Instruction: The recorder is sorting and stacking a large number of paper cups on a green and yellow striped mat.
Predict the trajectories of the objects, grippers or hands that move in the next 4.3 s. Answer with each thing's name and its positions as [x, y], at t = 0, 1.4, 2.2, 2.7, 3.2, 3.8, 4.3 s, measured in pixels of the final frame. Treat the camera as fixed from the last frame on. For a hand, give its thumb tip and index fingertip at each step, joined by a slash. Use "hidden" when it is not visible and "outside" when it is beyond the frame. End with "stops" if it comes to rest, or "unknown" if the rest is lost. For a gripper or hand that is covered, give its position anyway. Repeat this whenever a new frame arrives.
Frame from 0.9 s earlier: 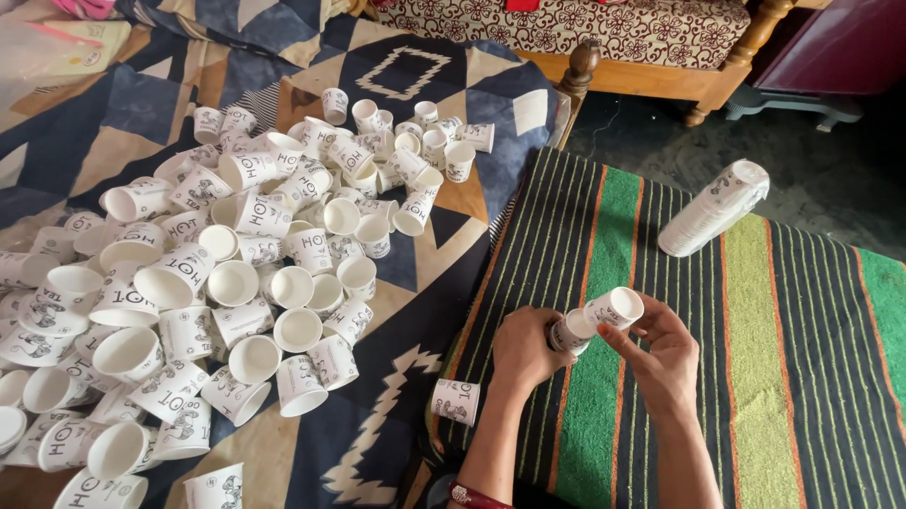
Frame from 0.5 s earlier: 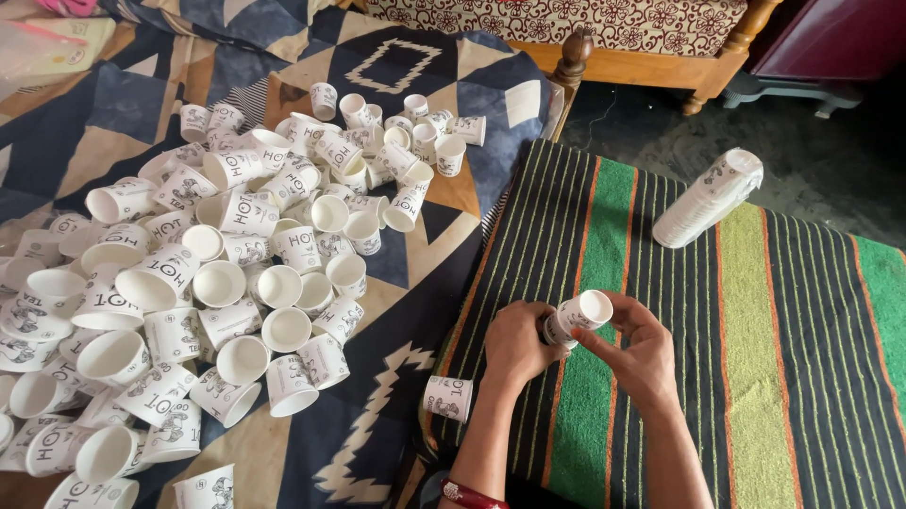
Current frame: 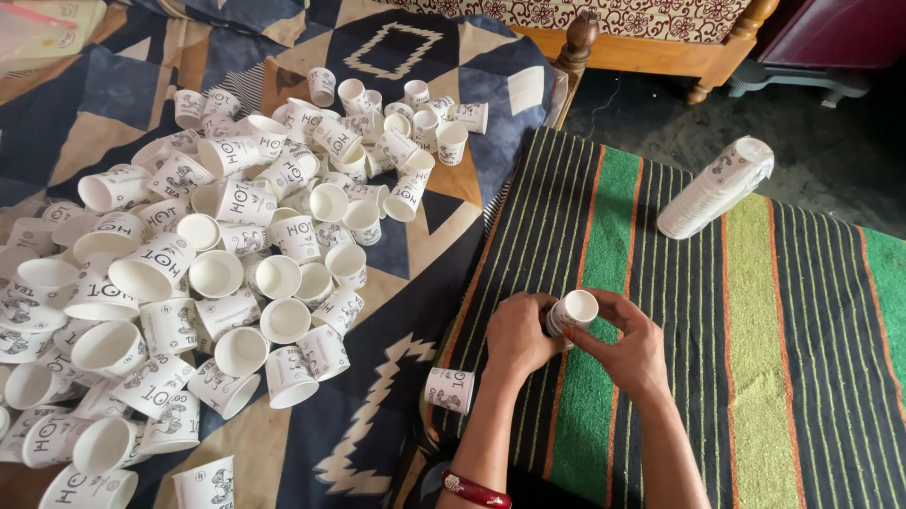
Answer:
white printed paper cup: [449, 390] [453, 357] [616, 290] [597, 297] [579, 295] stops
left hand: [567, 344]/[554, 306] [575, 342]/[551, 298] [570, 344]/[556, 308] [573, 345]/[556, 305] [573, 331]/[554, 297] [571, 328]/[548, 291] [565, 321]/[538, 304]
right hand: [566, 332]/[585, 294] [447, 391]/[447, 318] [605, 313]/[630, 273] [590, 322]/[610, 280] [571, 319]/[592, 279] [569, 318]/[594, 271] [467, 247]/[474, 226]

